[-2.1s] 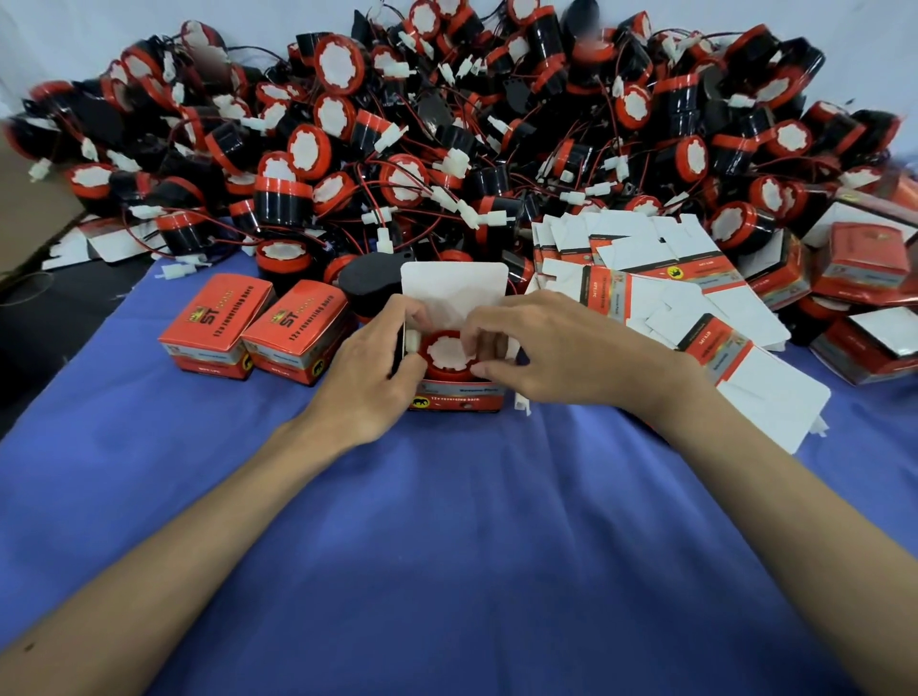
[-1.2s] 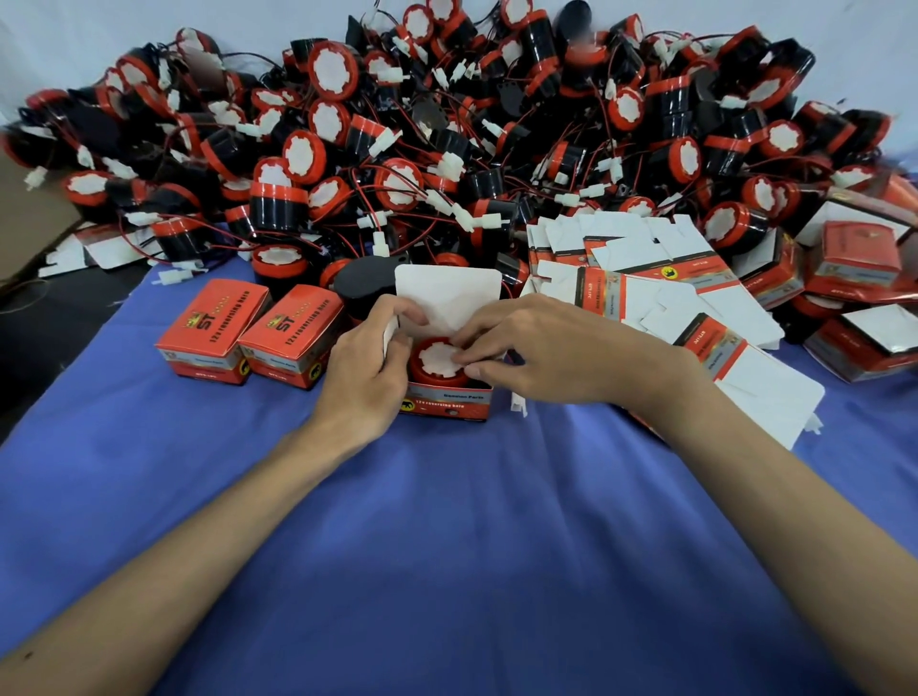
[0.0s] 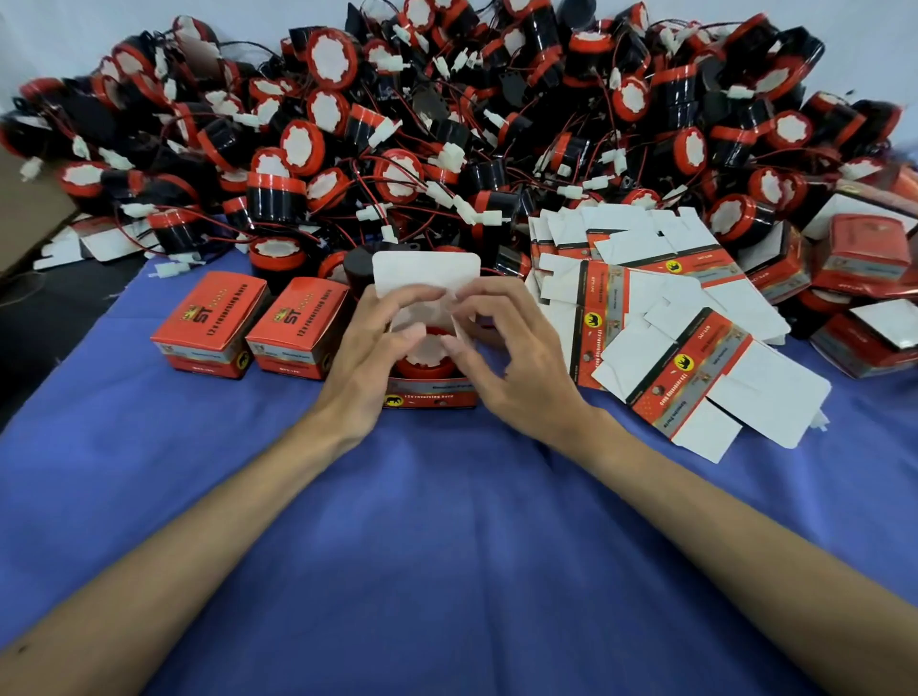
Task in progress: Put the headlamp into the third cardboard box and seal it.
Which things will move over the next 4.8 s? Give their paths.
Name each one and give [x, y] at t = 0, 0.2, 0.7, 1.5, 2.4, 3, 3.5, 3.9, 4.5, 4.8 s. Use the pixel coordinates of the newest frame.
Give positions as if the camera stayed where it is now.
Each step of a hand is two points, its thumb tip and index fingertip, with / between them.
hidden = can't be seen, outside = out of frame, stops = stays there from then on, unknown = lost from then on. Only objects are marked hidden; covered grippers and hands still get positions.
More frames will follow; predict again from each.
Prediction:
left hand: [425, 325]/[446, 293] [428, 328]/[455, 302] [428, 329]/[406, 270] [447, 342]/[448, 296] [440, 363]/[434, 310] [441, 360]/[455, 308] [444, 358]/[459, 312] [441, 358]/[451, 319] [442, 361]/[456, 332] [445, 365]/[456, 336]
right hand: [448, 331]/[455, 308] [461, 330]/[457, 337] [443, 338]/[466, 262] [469, 332]/[448, 305] [456, 349]/[441, 316] [453, 356]/[452, 287] [466, 340]/[460, 273] [461, 348]/[448, 300] [445, 372]/[421, 312] [448, 369]/[420, 317]

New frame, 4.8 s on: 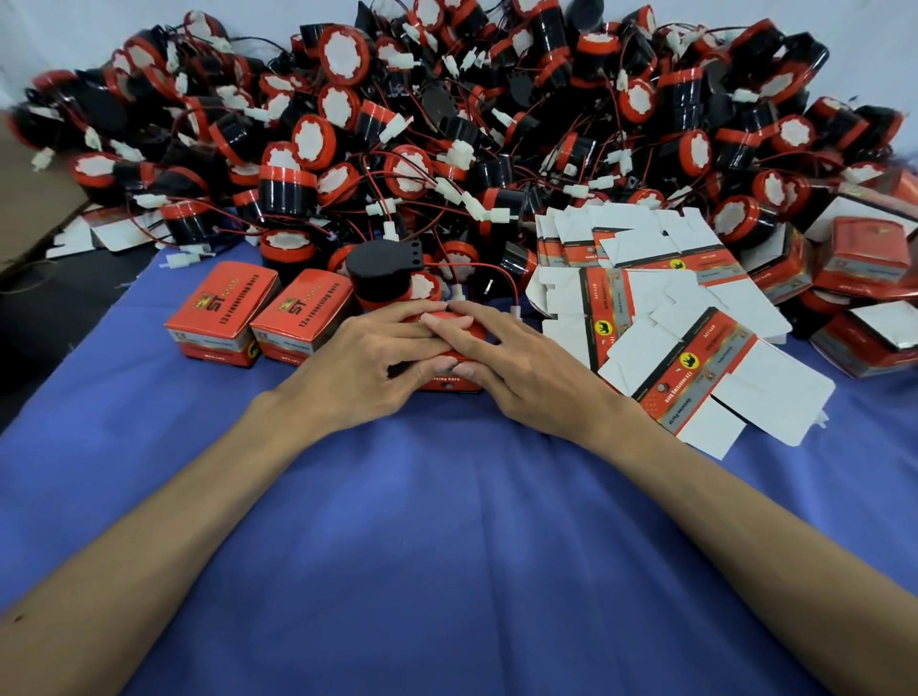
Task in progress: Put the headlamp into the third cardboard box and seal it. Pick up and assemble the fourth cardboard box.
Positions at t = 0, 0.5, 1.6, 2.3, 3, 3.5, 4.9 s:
red cardboard box: [448, 359] [466, 356] [287, 339] stops
red and white folding cardboard box: [605, 316] [605, 316] [595, 295] [612, 318] [611, 310] [539, 261] [479, 264]
left hand: [453, 357]/[463, 329] [475, 367]/[454, 330] [421, 351]/[420, 353] [450, 369]/[453, 361] [449, 365]/[455, 362] [452, 342]/[455, 343] [429, 328]/[426, 247]
right hand: [455, 361]/[428, 310] [485, 324]/[466, 289] [538, 321]/[511, 286] [549, 346]/[506, 290] [554, 334]/[545, 266] [502, 293]/[474, 291] [450, 343]/[432, 304]

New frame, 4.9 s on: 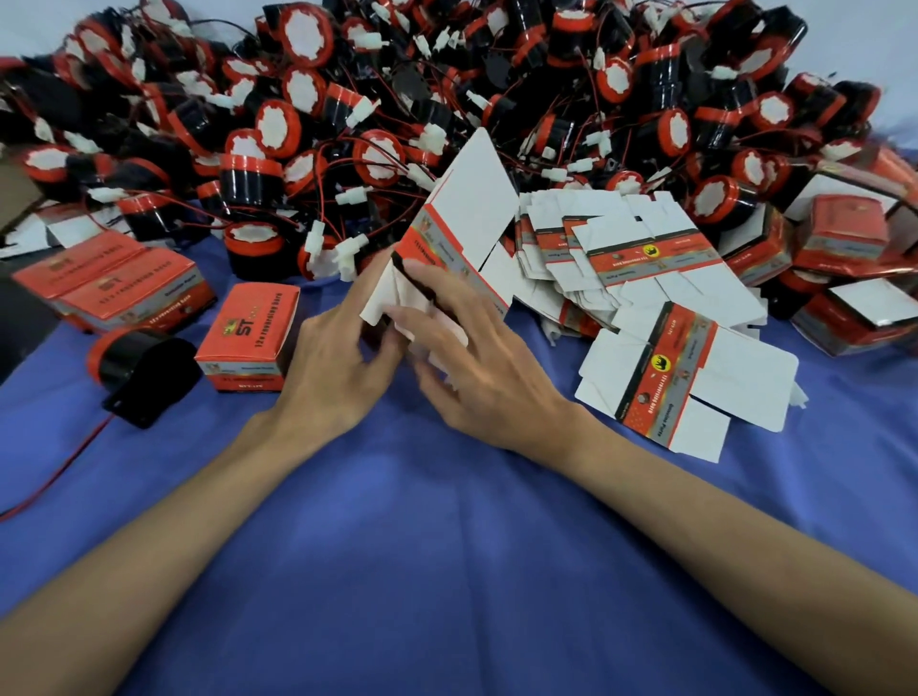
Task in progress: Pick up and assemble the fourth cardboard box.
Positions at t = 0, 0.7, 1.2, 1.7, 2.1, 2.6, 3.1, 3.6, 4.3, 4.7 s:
red and white folding cardboard box: [448, 251] [431, 237] [392, 254] [381, 271] [417, 289] [429, 267] [455, 267] [435, 321] [413, 293] [411, 306]
left hand: [401, 320]/[393, 234] [427, 327]/[427, 248] [413, 324]/[363, 217] [401, 330]/[361, 238] [416, 342]/[393, 244] [399, 334]/[411, 230] [441, 350]/[422, 249] [460, 348]/[392, 260] [392, 304]/[364, 239] [395, 321]/[367, 248]
right hand: [424, 334]/[403, 294] [449, 335]/[448, 234] [455, 343]/[409, 285] [430, 355]/[403, 278] [442, 346]/[421, 248] [475, 331]/[409, 241] [509, 307]/[498, 222] [473, 340]/[439, 294] [471, 296]/[448, 233] [466, 295]/[435, 255]

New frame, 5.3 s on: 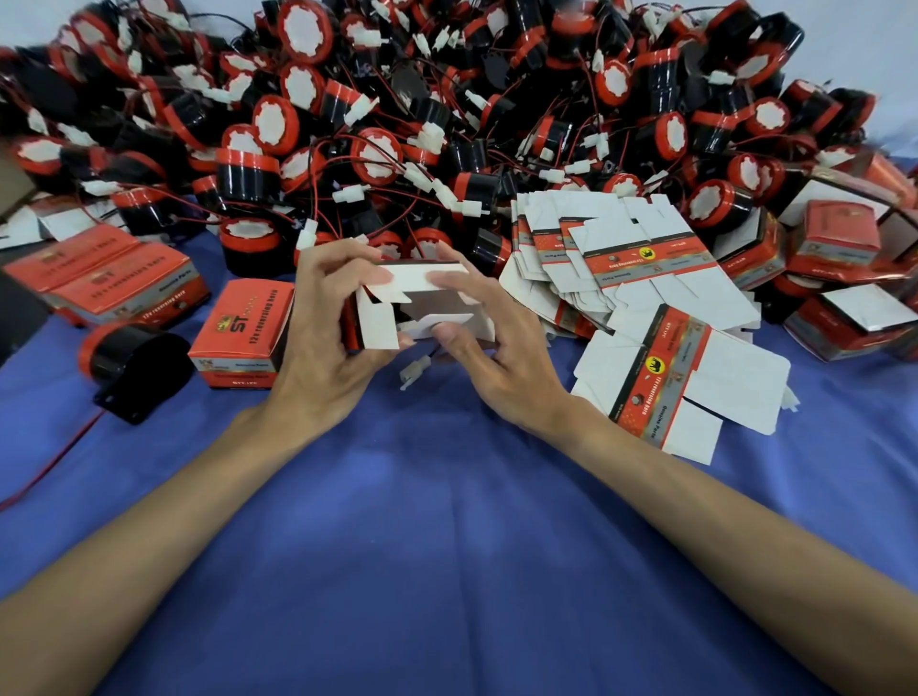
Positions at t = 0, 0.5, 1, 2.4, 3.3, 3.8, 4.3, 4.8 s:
red and white folding cardboard box: [419, 304] [402, 311] [412, 310] [405, 308] [403, 325] [394, 318] [393, 325] [400, 324]
left hand: [410, 306]/[381, 266] [423, 322]/[377, 283] [432, 347]/[401, 309] [429, 357]/[393, 283] [408, 326]/[370, 268] [388, 301]/[373, 266] [388, 310]/[386, 270] [423, 344]/[392, 267]
right hand: [434, 319]/[424, 274] [443, 317]/[424, 292] [454, 303]/[428, 308] [450, 310]/[438, 260] [414, 360]/[440, 264] [458, 307]/[429, 266] [417, 329]/[427, 253] [433, 323]/[433, 259]

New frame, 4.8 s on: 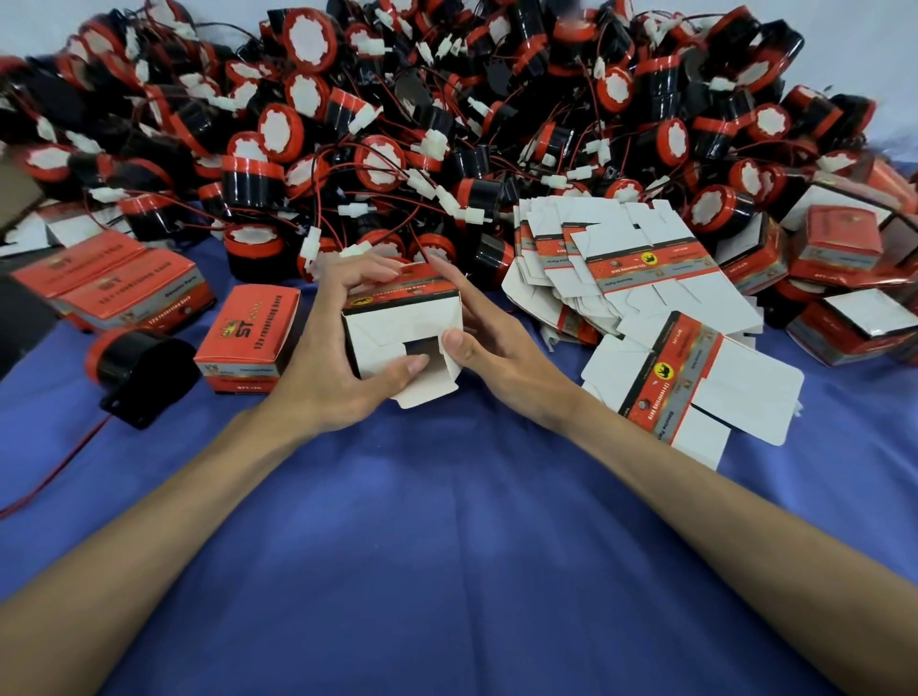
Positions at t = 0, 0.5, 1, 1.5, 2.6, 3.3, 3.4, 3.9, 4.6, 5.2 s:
red and white folding cardboard box: [403, 329] [408, 325] [407, 319] [396, 322] [399, 318] [410, 301] [417, 297] [416, 301] [411, 307] [403, 299]
left hand: [426, 349]/[396, 272] [424, 365]/[408, 270] [419, 336]/[392, 266] [407, 324]/[384, 264] [389, 293]/[394, 264] [410, 313]/[406, 270] [429, 337]/[417, 276] [420, 329]/[421, 276] [417, 334]/[427, 273] [443, 348]/[392, 236]
right hand: [437, 328]/[436, 264] [444, 334]/[445, 267] [435, 334]/[435, 258] [427, 343]/[436, 256] [452, 328]/[449, 260] [425, 335]/[445, 248] [432, 327]/[448, 251] [435, 323]/[450, 248] [433, 321]/[445, 252] [434, 334]/[424, 276]

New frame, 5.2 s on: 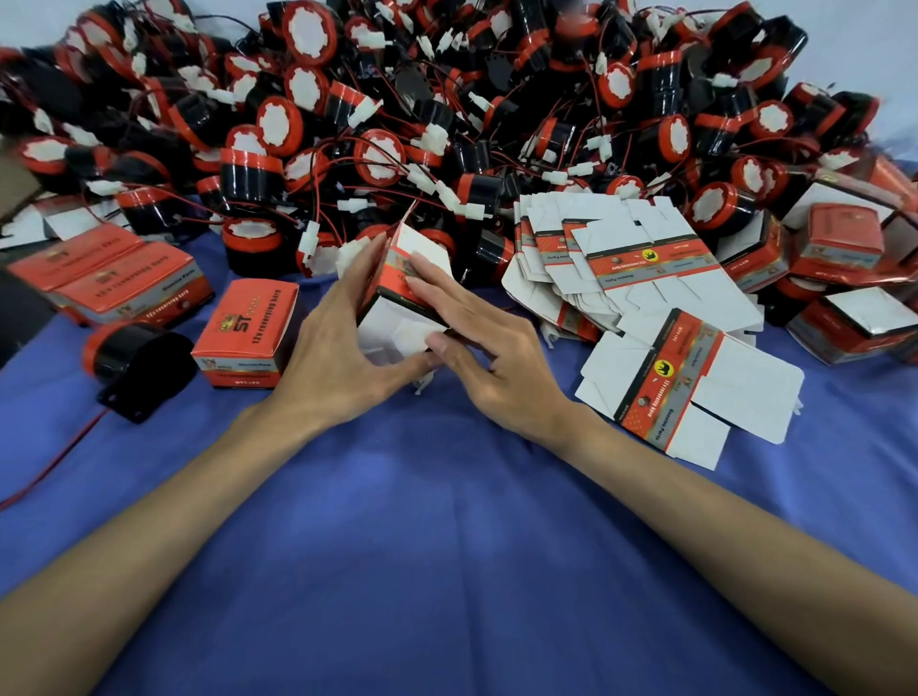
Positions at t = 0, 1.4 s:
left hand: [443, 344]/[392, 230] [381, 284]/[368, 236]
right hand: [434, 329]/[424, 271] [426, 330]/[428, 294]

